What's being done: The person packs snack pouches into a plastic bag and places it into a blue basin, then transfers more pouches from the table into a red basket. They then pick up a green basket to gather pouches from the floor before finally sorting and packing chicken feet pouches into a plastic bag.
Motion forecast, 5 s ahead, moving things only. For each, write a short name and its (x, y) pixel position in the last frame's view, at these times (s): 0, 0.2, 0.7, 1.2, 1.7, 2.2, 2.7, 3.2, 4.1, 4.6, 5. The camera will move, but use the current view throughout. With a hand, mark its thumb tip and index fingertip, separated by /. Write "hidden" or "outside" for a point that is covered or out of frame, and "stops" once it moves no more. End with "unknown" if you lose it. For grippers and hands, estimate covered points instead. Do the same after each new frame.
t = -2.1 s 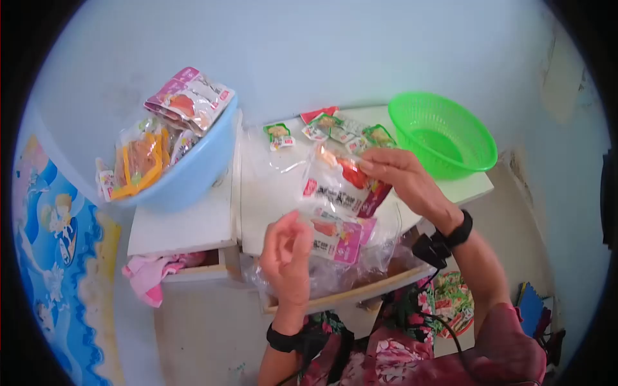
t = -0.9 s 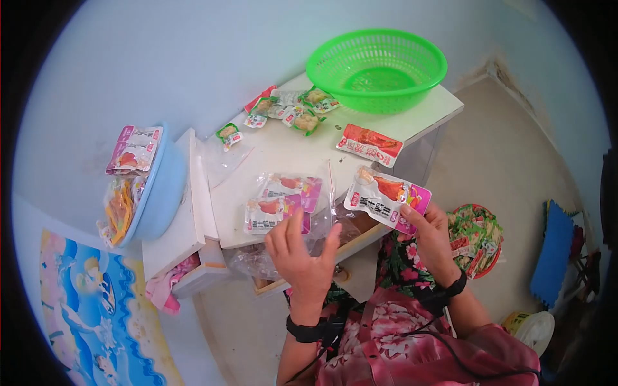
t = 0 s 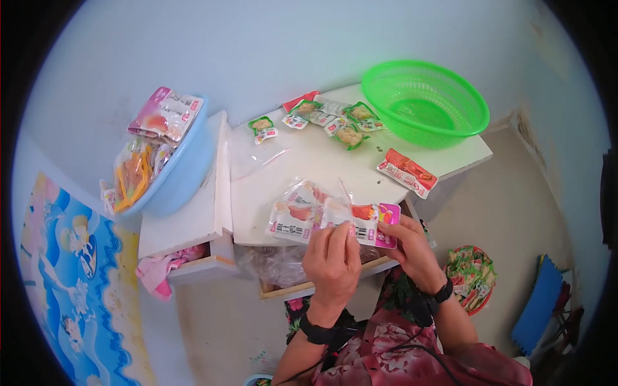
clear zip plastic bag: (311, 210) (313, 212) (321, 213) (328, 215) stops
pink and white snack pouch: (359, 222) (358, 222) (327, 197) stops
pink and white snack pouch: hidden hidden hidden hidden hidden hidden hidden hidden (297, 127) (315, 151) (379, 234)
small green snack packet: (301, 113) (301, 113) (301, 113) (301, 113) (301, 113) (301, 113) (301, 113) (289, 129) (265, 163) (265, 159) (265, 155)
left hand: (349, 231)/(348, 225) (359, 236)/(358, 228) (365, 248)/(367, 239) (333, 262)/(321, 247) (311, 255)/(305, 239) (269, 187)/(267, 179) (278, 127)/(278, 124) (326, 114)/(335, 94) (289, 122)/(294, 114) (294, 147)/(289, 131) (360, 245)/(356, 220)
right hand: (384, 223)/(378, 224) (383, 223)/(376, 224) (345, 205)/(337, 204) (346, 206)/(346, 211) (367, 201)/(361, 205) (414, 234)/(407, 234) (425, 257)/(420, 254) (418, 269)/(414, 270) (418, 269)/(414, 268) (452, 254)/(447, 254) (383, 254)/(386, 245)

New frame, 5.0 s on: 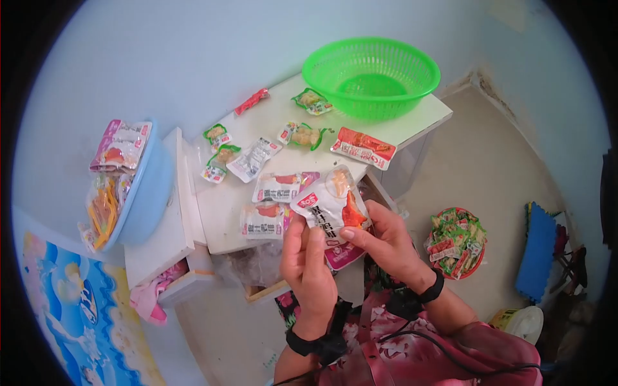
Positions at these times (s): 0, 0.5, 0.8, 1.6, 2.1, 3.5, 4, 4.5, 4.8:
clear zip plastic bag: (280, 205) (280, 205) (280, 205) (290, 206) stops
pink and white snack pouch: (333, 214) (329, 240) (345, 229) (362, 212) (303, 214) (272, 214) stops
pink and white snack pouch: (254, 159) (254, 159) (254, 159) (254, 159) (254, 159) (254, 159) (251, 126) (360, 174) (372, 193)
left hand: (314, 230)/(307, 205) (326, 238)/(312, 221) (326, 233)/(309, 212) (329, 227)/(328, 222) (335, 237)/(335, 227) (241, 175)/(236, 182) (219, 131)/(225, 134) (284, 184)/(297, 185) (368, 230)/(363, 221)
right hand: (343, 234)/(345, 224) (344, 256)/(348, 248) (377, 236)/(368, 225) (384, 209)/(377, 209) (326, 208)/(323, 214) (347, 212)/(342, 209) (376, 205)/(375, 189) (373, 194)/(362, 187) (384, 213)/(369, 206)

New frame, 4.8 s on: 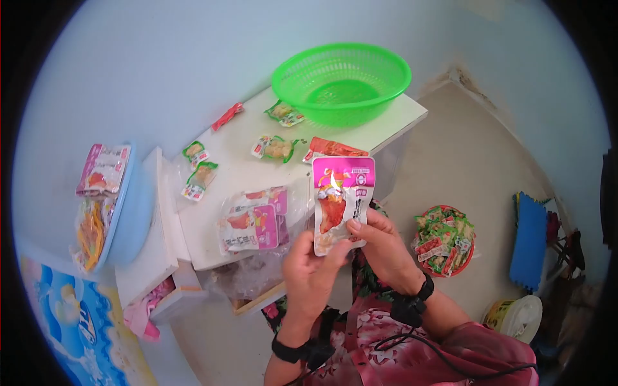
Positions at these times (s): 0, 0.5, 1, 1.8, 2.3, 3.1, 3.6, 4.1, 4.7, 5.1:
clear zip plastic bag: (263, 220) (263, 220) (263, 220) (263, 220) (263, 220) (256, 213) (256, 216) (274, 211) (265, 207) (221, 205)
pink and white snack pouch: (341, 203) (344, 236) (353, 251) (357, 253) (357, 212) (263, 197) (242, 205) (239, 204) (239, 204) hidden
left hand: (337, 241)/(332, 231) (342, 259)/(342, 247) (351, 274)/(350, 266) (337, 264)/(332, 249) (302, 227)/(291, 214) (304, 213)/(302, 209) (309, 223)/(306, 218) (290, 244)/(271, 217) (272, 244)/(257, 216) (273, 244)/(245, 225)
right hand: (352, 222)/(338, 216) (341, 247)/(335, 238) (351, 242)/(343, 232) (376, 240)/(366, 235) (379, 204)/(370, 203) (291, 187)/(281, 191) (286, 200)/(287, 186) (323, 192)/(322, 190) (292, 219)/(290, 215) (237, 181)/(231, 181)

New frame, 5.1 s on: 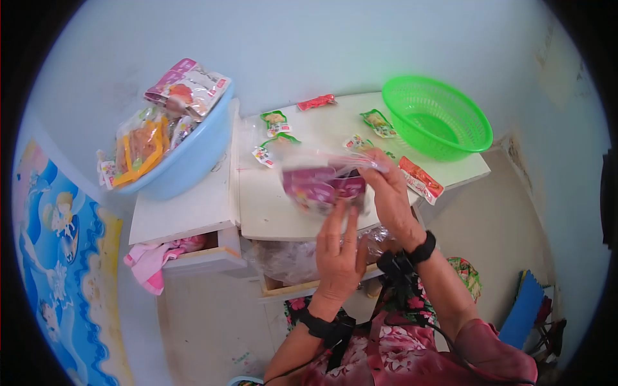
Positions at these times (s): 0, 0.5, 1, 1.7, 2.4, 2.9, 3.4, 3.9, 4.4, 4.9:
clear zip plastic bag: (326, 181) (342, 184) (337, 194) (350, 188) (355, 182) (358, 179) (362, 181) (375, 184) (360, 181) (356, 185)
left hand: (362, 236)/(353, 209) (349, 217)/(316, 185) (348, 225)/(336, 204) (355, 220)/(346, 198) (337, 172)/(333, 157) (329, 151)/(327, 142) (339, 155)/(338, 138) (388, 143)/(379, 139) (314, 156)/(309, 153) (306, 163)/(301, 161)
right hand: (363, 166)/(354, 163) (383, 153)/(361, 152) (361, 209)/(364, 176) (367, 206)/(361, 167) (380, 150)/(373, 150) (395, 140)/(395, 138) (406, 139)/(406, 136) (409, 139)/(411, 136) (415, 141)/(416, 138) (410, 139)/(409, 125)

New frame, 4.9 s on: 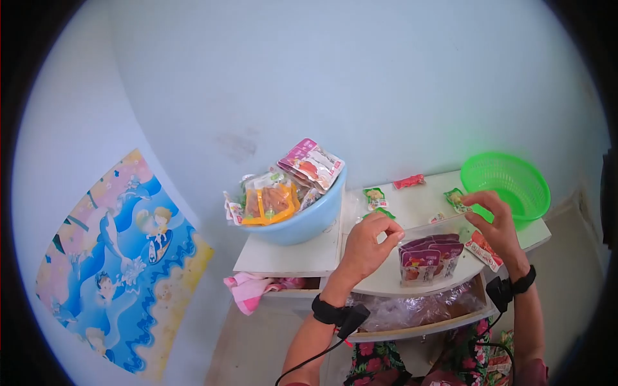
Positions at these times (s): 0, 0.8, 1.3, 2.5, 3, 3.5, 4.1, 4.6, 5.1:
clear zip plastic bag: (431, 251) (433, 247) (436, 247) (447, 249) (443, 256) (446, 251) (442, 249) (437, 257) (443, 259)
left hand: (399, 234)/(396, 232) (399, 231)/(396, 231) (398, 232)/(396, 230) (440, 223)/(438, 218) (386, 228)/(380, 230) (420, 252)/(418, 237) (415, 246)/(417, 243) (406, 241)/(402, 250) (445, 254)/(445, 227)
right hand: (469, 218)/(468, 207) (465, 221)/(463, 220) (468, 220)/(466, 223) (470, 218)/(470, 217) (467, 218)/(468, 219) (473, 216)/(473, 216) (469, 225)/(463, 232) (461, 230)/(465, 239) (455, 242)/(461, 247)

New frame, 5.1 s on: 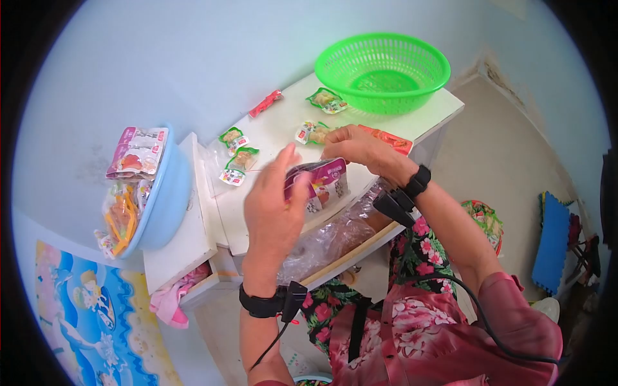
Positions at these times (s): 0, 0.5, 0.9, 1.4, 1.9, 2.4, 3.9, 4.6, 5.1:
clear zip plastic bag: (317, 183) (307, 186) (286, 196) (272, 211) (82, 237) (75, 194) hidden (119, 180) (119, 180)
left hand: (305, 184)/(289, 150) (304, 202)/(291, 183) (274, 196)/(270, 189) (264, 231)/(258, 217) (82, 260)/(83, 253) (67, 201)/(69, 201) (109, 357)/(112, 351) (115, 278)/(130, 274) (111, 240)/(118, 233)
right hand: (323, 157)/(334, 159) (341, 154)/(343, 164) (325, 201)/(321, 188) (303, 207)/(291, 194) (305, 210)/(296, 206) (309, 217)/(301, 215) (308, 226)/(302, 224) (170, 169)/(188, 171) (160, 146)/(171, 154)

